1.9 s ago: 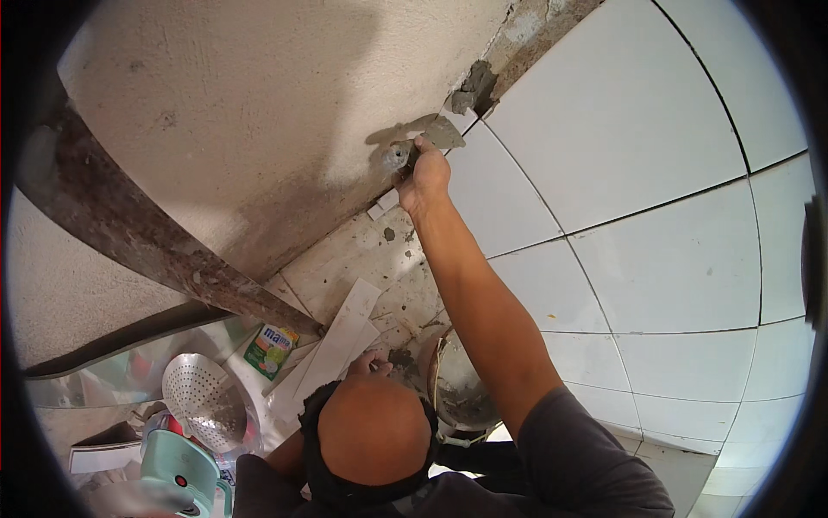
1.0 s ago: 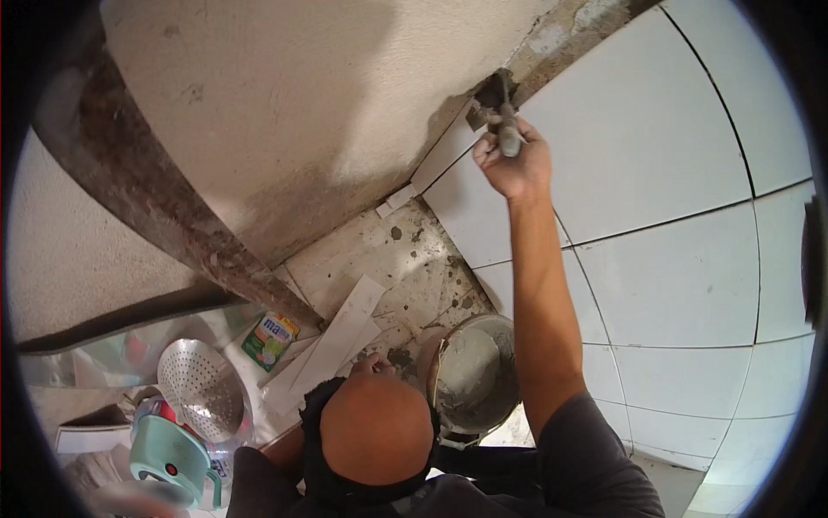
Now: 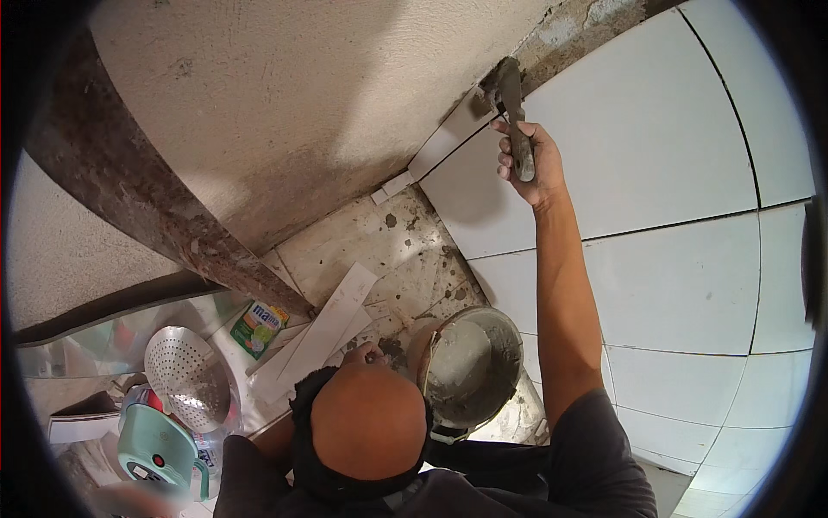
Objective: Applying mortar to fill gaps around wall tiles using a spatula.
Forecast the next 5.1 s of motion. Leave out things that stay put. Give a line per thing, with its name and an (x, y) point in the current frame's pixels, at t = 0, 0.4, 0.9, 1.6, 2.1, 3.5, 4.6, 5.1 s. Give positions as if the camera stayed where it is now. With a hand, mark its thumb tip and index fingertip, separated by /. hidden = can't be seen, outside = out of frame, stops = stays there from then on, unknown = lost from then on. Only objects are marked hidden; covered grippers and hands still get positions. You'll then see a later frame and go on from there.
metal spatula: (515, 117) (510, 118) (501, 123) (489, 114) (496, 117) (450, 163) (481, 136) (523, 114)
right hand: (520, 124)/(497, 129) (516, 124)/(491, 126) (506, 128)/(484, 130) (493, 116)/(469, 112) (497, 120)/(477, 121) (433, 174)/(437, 180) (464, 142)/(477, 147) (536, 114)/(520, 125)

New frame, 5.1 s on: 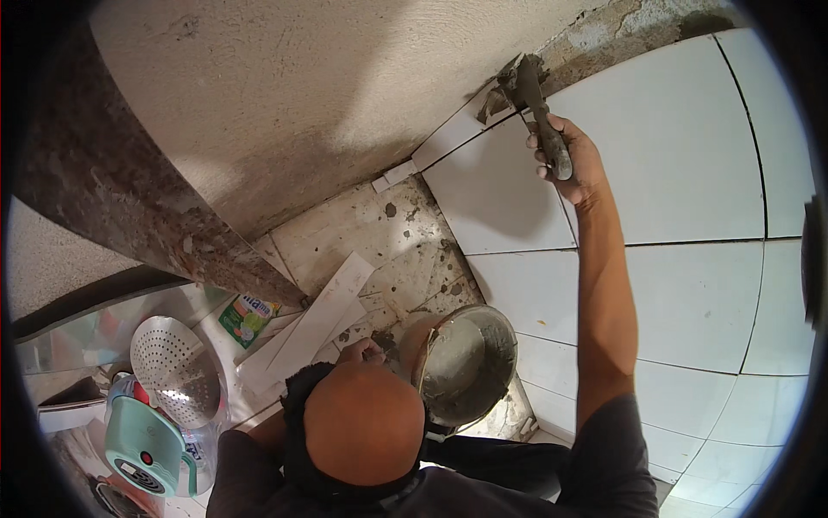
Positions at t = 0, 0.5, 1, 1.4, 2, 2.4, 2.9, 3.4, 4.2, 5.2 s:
metal spatula: (541, 111) (550, 87) (544, 76) (535, 76) (544, 78) (537, 77) (532, 77) (556, 121) (490, 390) (441, 394)
left hand: (382, 358)/(376, 355) (387, 356)/(379, 353) (378, 359)/(373, 356) (377, 359)/(371, 357) (378, 359)/(373, 355) (378, 359)/(372, 356) (378, 358)/(372, 356) (376, 350)/(370, 346) (391, 325)/(398, 305) (394, 328)/(402, 315)
right hand: (554, 113)/(536, 122) (576, 82)/(591, 94) (567, 66)/(584, 73) (558, 69)/(569, 71) (576, 65)/(578, 66) (567, 65)/(569, 62) (551, 66)/(561, 62) (597, 145)/(601, 150) (498, 401)/(501, 389) (457, 406)/(455, 395)

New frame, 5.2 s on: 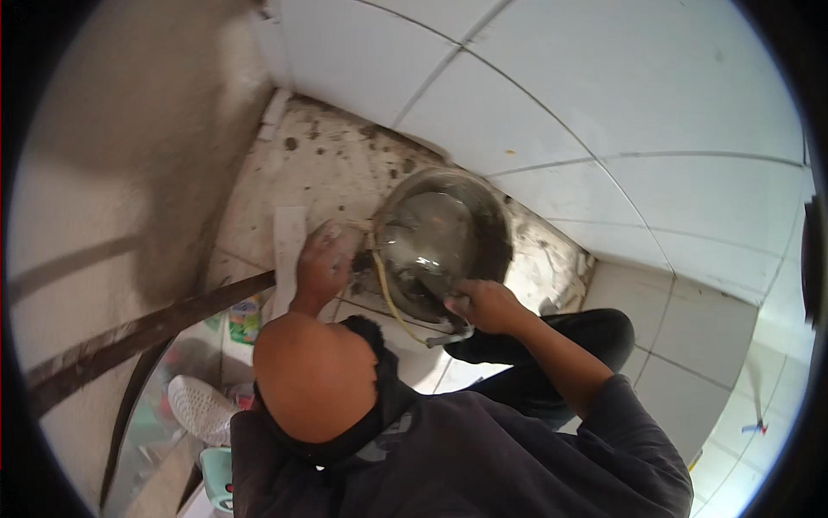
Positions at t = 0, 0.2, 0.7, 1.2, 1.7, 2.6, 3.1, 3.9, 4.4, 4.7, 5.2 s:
left hand: (346, 253)/(344, 235) (330, 242)/(328, 219) (301, 186)/(309, 153) (329, 254)/(323, 243) (376, 465)/(359, 463) outside outside outside outside outside outside/(367, 490)
right hand: (458, 296)/(455, 283) (485, 258)/(466, 266) (585, 291)/(585, 271) (529, 219)/(526, 196) (513, 319)/(507, 285) (501, 373)/(493, 342) (484, 398)/(476, 365) outside outside outside/(437, 503) (371, 489)/(382, 461)

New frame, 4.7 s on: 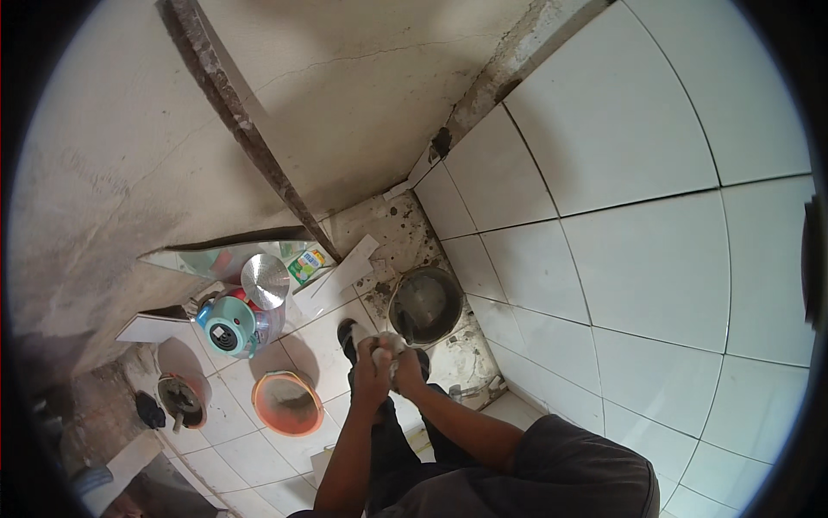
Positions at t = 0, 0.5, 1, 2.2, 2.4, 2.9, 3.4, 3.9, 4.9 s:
metal spatula: (409, 324) (409, 324) (409, 324) (409, 324) (409, 324) (413, 324) (407, 326) (423, 324) (431, 321)
dirty gray-white rag: (388, 350) (364, 329) (386, 316) (394, 389) (377, 384) (372, 365) stops
orange bucket of dry cement: (287, 403) (287, 403) (287, 403) (287, 403) (287, 403) (292, 396) (298, 375) (360, 307) (423, 222)
left hand: (381, 353)/(372, 343) (362, 332)/(365, 323) (384, 327)/(383, 322) (313, 399)/(302, 389) (283, 386)/(276, 362) (290, 426)/(285, 425) (298, 406)/(289, 411) (343, 328)/(338, 335) (418, 214)/(413, 222)
right hand: (380, 348)/(376, 348) (359, 331)/(362, 334) (399, 312)/(381, 321) (392, 377)/(398, 381) (378, 377)/(383, 372) (412, 333)/(421, 326) (405, 336)/(417, 332) (423, 339)/(425, 331) (427, 338)/(429, 335)

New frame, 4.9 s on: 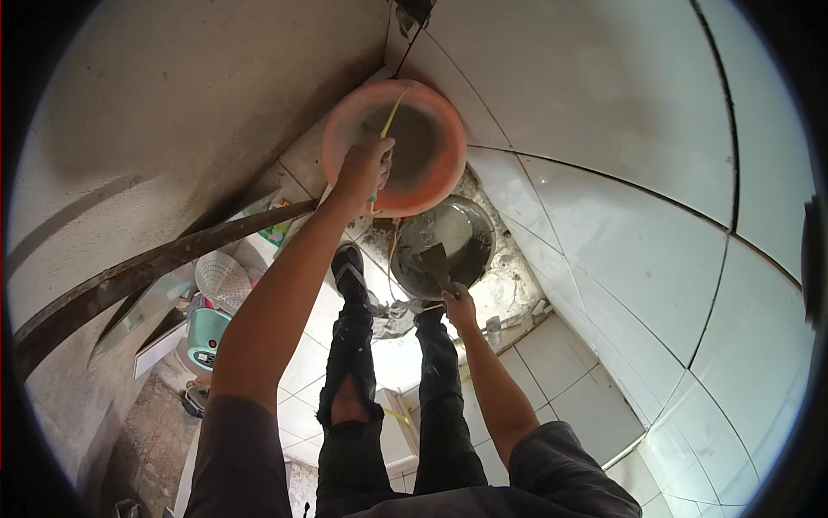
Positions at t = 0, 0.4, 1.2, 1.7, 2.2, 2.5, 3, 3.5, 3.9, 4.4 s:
metal spatula: (441, 272) (439, 280) (477, 256) (492, 276) (499, 282) (396, 144) outside (394, 1) stops
orange bucket of dry cement: (396, 146) (379, 152) (371, 154) stops
left hand: (380, 145)/(373, 161) (355, 124)/(352, 137) (366, 230)/(355, 233) (358, 256)/(350, 256) (329, 304)/(329, 305) (317, 312)/(320, 310) (369, 318)/(378, 316) (363, 325)/(371, 326) stops
right hand: (440, 292)/(442, 284) (442, 306)/(448, 297) (492, 272)/(495, 260) (496, 284)/(499, 279) (502, 293)/(501, 297) (428, 187)/(435, 156) outside outside outside outside

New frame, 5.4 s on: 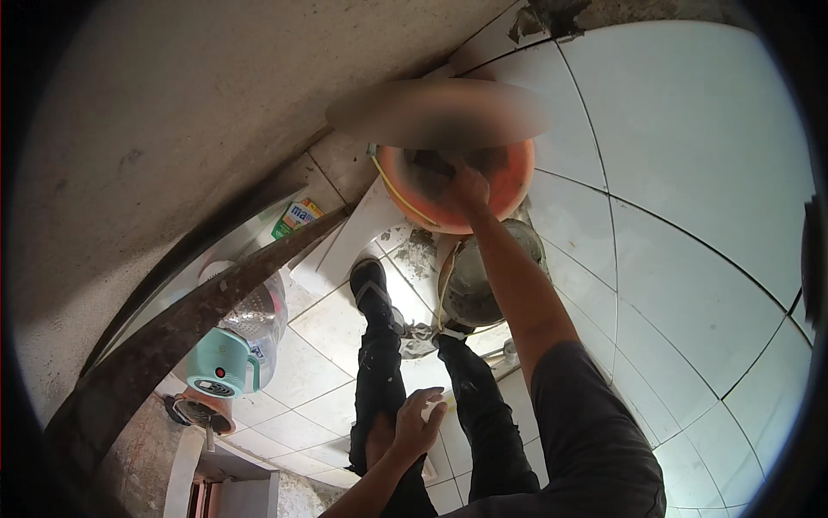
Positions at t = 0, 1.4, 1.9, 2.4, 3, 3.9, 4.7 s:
metal spatula: (437, 164) (556, 50) (562, 56) (547, 55) (551, 54) (556, 50) (534, 52)
left hand: (444, 404)/(441, 390) (452, 373)/(446, 362) stops
right hand: (446, 178)/(454, 162) (559, 78)/(552, 78) (563, 84)/(557, 83) (542, 79)/(541, 79) (546, 79)/(541, 82) (556, 73)/(547, 74) (532, 64)/(528, 64)

